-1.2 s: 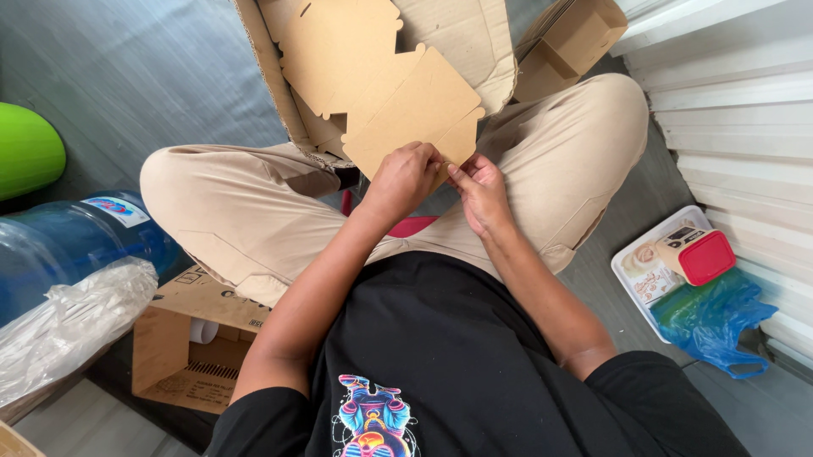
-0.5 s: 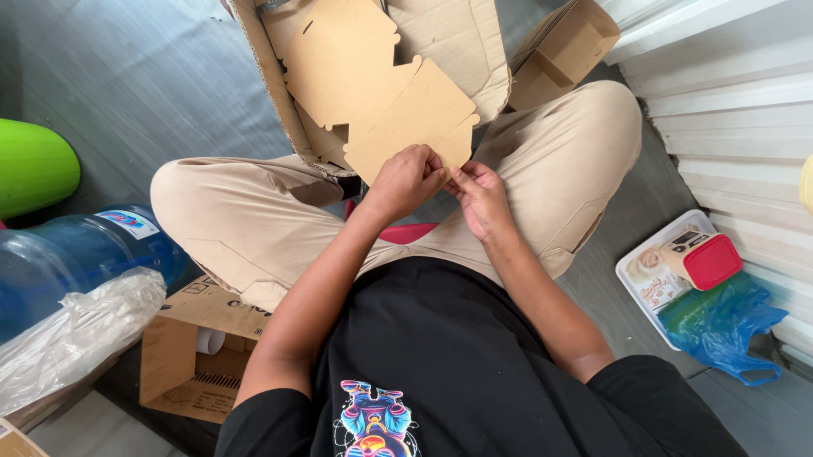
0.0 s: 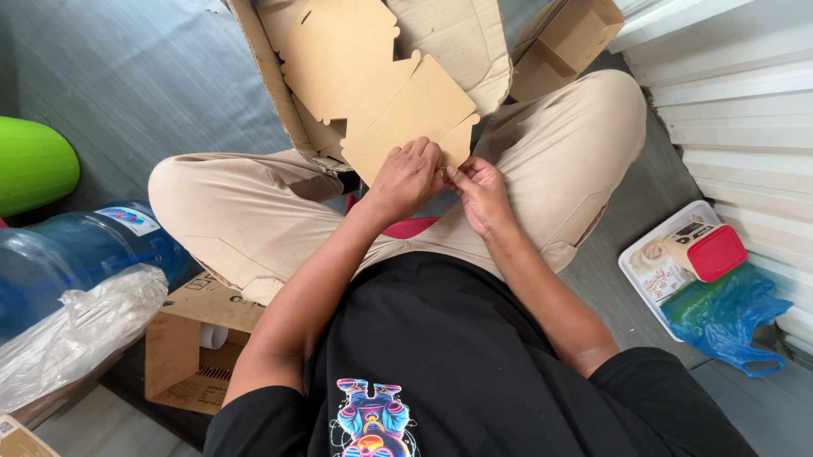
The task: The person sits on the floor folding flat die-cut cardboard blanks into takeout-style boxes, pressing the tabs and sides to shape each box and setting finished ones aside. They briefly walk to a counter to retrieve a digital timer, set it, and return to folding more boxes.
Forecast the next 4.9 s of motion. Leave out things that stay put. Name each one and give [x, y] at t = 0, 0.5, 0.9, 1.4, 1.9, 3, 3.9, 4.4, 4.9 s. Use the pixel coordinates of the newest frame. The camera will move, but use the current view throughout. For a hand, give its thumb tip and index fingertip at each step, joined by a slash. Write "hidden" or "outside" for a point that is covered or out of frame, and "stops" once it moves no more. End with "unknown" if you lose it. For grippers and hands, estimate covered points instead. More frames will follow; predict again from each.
left hand: [440, 175]/[433, 164] [433, 162]/[431, 160] [430, 168]/[431, 165] [433, 164]/[428, 164] [429, 159]/[425, 159] [444, 162]/[430, 156] [439, 159]/[435, 155] [446, 157]/[432, 154] [448, 159]/[432, 152]
right hand: [453, 168]/[456, 169] [450, 171]/[456, 165] [450, 173]/[455, 164] [448, 174]/[453, 164] [446, 166]/[448, 153] [450, 161]/[459, 157] [451, 156]/[461, 152] stops

